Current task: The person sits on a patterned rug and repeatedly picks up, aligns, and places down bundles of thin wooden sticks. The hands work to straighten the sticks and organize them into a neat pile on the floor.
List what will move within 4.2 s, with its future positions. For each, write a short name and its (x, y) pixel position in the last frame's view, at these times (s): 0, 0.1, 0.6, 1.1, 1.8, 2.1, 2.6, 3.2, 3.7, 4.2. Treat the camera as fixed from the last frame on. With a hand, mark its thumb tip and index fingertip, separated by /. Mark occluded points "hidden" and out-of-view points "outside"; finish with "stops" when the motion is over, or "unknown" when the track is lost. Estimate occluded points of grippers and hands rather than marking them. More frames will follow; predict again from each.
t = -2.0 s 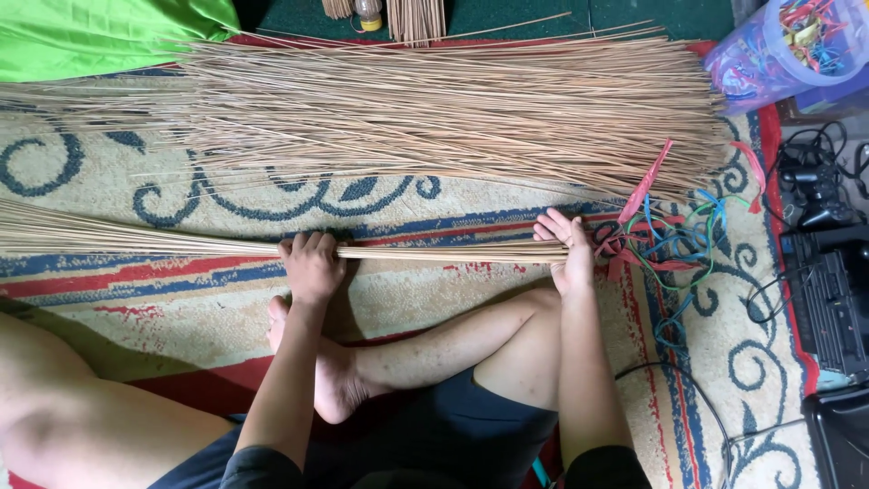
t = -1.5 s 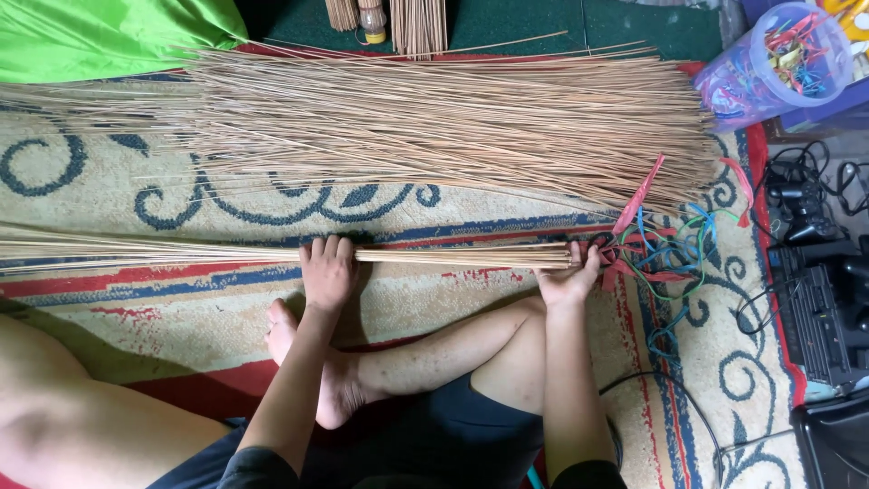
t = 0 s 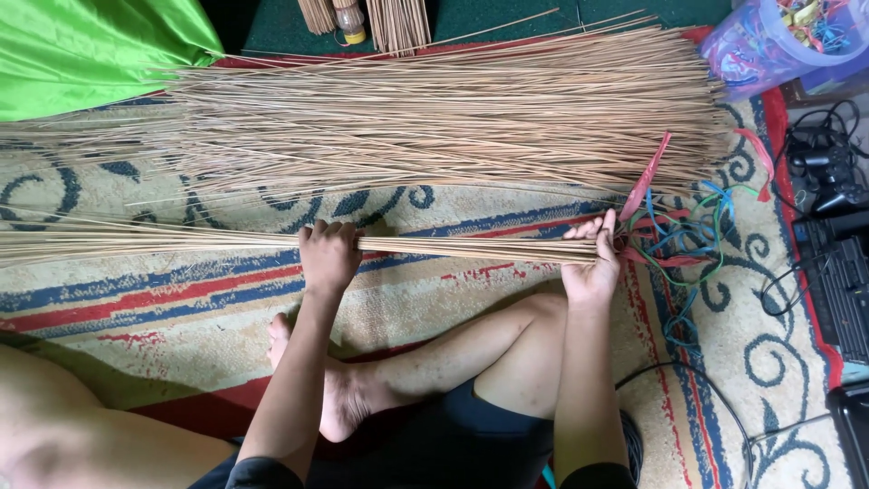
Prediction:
small bundle of thin wooden sticks: (296, 240) (296, 240) (294, 246) (289, 249) (299, 260) (300, 261) (289, 259) (295, 263) (279, 263) (279, 263)
left hand: (362, 231)/(350, 241) (362, 228)/(348, 238) (350, 231)/(341, 242) (342, 235)/(331, 246) (362, 246)/(352, 252) (366, 246)/(357, 252) (365, 251)/(355, 253) (388, 268)/(371, 248) (339, 210)/(337, 204) (320, 244)/(328, 235)
right hand: (605, 228)/(611, 210) (622, 238)/(615, 221) (592, 230)/(589, 222) (552, 227)/(551, 227) (601, 233)/(603, 221) (630, 241)/(601, 240) (494, 233)/(497, 217) (471, 272)/(472, 255) (460, 267)/(465, 244) (472, 234)/(476, 211)

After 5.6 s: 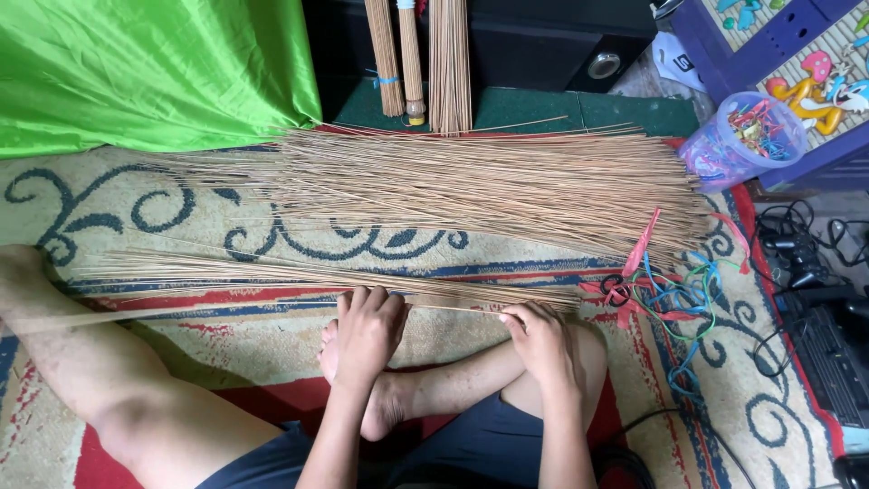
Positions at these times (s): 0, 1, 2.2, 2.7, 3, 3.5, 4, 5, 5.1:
single thin wooden stick: (292, 304) (426, 308) (394, 309) (374, 311) (381, 294) (377, 260) (371, 262) hidden hidden
left hand: (407, 308)/(398, 312) (419, 311)/(412, 316) (385, 312)/(374, 314) (419, 316)/(409, 320) (372, 297)/(363, 301) (389, 264)/(384, 267) (406, 267)/(403, 266) (408, 267)/(400, 254) (407, 257)/(401, 238)
right hand: (505, 318)/(503, 314) (491, 316)/(487, 314) (511, 310)/(506, 306) (457, 314)/(454, 311) (515, 302)/(511, 300) (536, 279)/(532, 277) (524, 286)/(522, 283) (510, 286)/(513, 270) (512, 279)/(516, 264)

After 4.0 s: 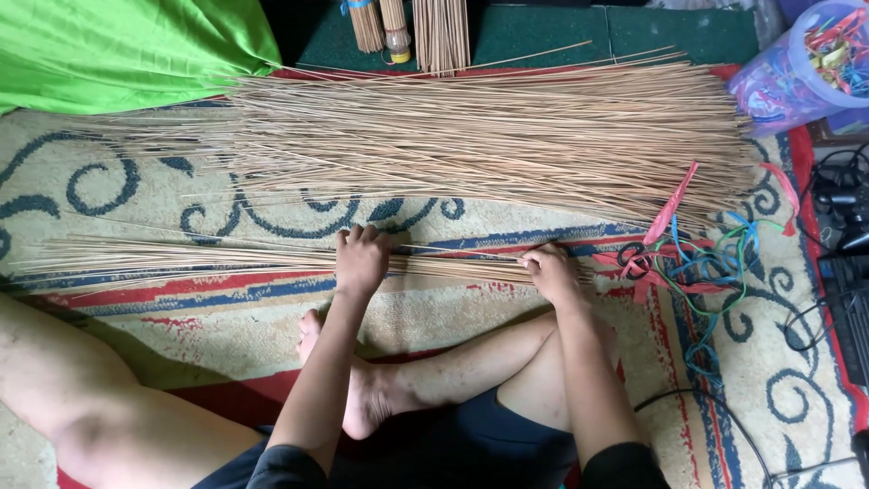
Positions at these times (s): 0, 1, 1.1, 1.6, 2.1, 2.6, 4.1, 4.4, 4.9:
single thin wooden stick: hidden hidden hidden (359, 190) (357, 243) (343, 258) (280, 313) (346, 307) (423, 293)
left hand: (387, 248)/(383, 247) (389, 248)/(379, 233) (388, 236)/(381, 213) (384, 205)/(375, 198) (379, 243)/(369, 249) (320, 269)/(315, 275) (380, 302)/(374, 310) (403, 312)/(399, 319) (345, 306)/(342, 312)
right hand: (525, 265)/(523, 260) (508, 265)/(513, 246) (511, 257)/(516, 239) (510, 256)/(509, 244) (498, 257)/(493, 249) (535, 280)/(530, 275) (507, 317)/(496, 306) (473, 314)/(466, 309) (511, 305)/(507, 300)

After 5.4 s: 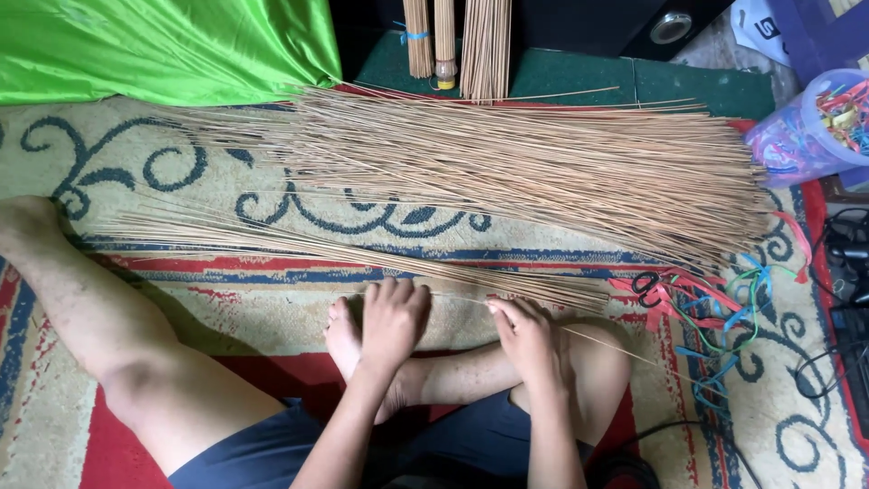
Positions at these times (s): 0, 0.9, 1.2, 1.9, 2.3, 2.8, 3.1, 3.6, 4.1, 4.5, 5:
single thin wooden stick: (441, 295) (466, 277) (404, 279) (399, 244) (394, 242) hidden hidden hidden hidden hidden hidden
single thin wooden stick: hidden hidden hidden hidden hidden hidden hidden hidden (404, 198) (402, 227) (369, 268)
left hand: (423, 296)/(419, 303) (345, 276)/(341, 282) (408, 285)/(400, 288) (429, 254)/(424, 254) (434, 249)/(430, 248) (425, 273)/(421, 260) (424, 268)/(422, 261) (428, 234)/(425, 212) (427, 219)/(417, 204) (427, 233)/(428, 229) (384, 270)/(383, 275)
right hand: (500, 312)/(490, 304) (531, 300)/(523, 293) (495, 293)/(485, 286) (547, 272)/(544, 267) (535, 268)/(533, 265) (526, 296)/(536, 276) (528, 293)/(539, 277) (528, 271)/(535, 267) (529, 272)/(530, 268) (522, 262)/(526, 234) (523, 281)/(517, 275)

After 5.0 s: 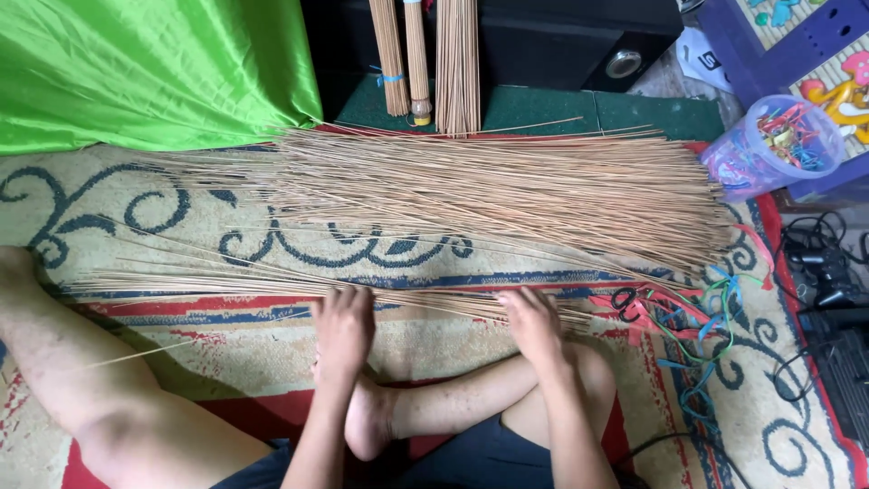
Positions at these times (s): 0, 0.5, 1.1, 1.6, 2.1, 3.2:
single thin wooden stick: (353, 302) (324, 314) (310, 314) (323, 317) (404, 304) (428, 313)
left hand: (369, 302)/(367, 307) (358, 310)/(352, 314) (430, 327)/(418, 331) (406, 314)/(398, 318) (372, 306)/(366, 310) (384, 319)/(379, 323)
right hand: (504, 305)/(498, 299) (510, 321)/(507, 323) (475, 336)/(475, 336) (501, 327)/(495, 323) (524, 311)/(518, 306) (489, 318)/(487, 318)

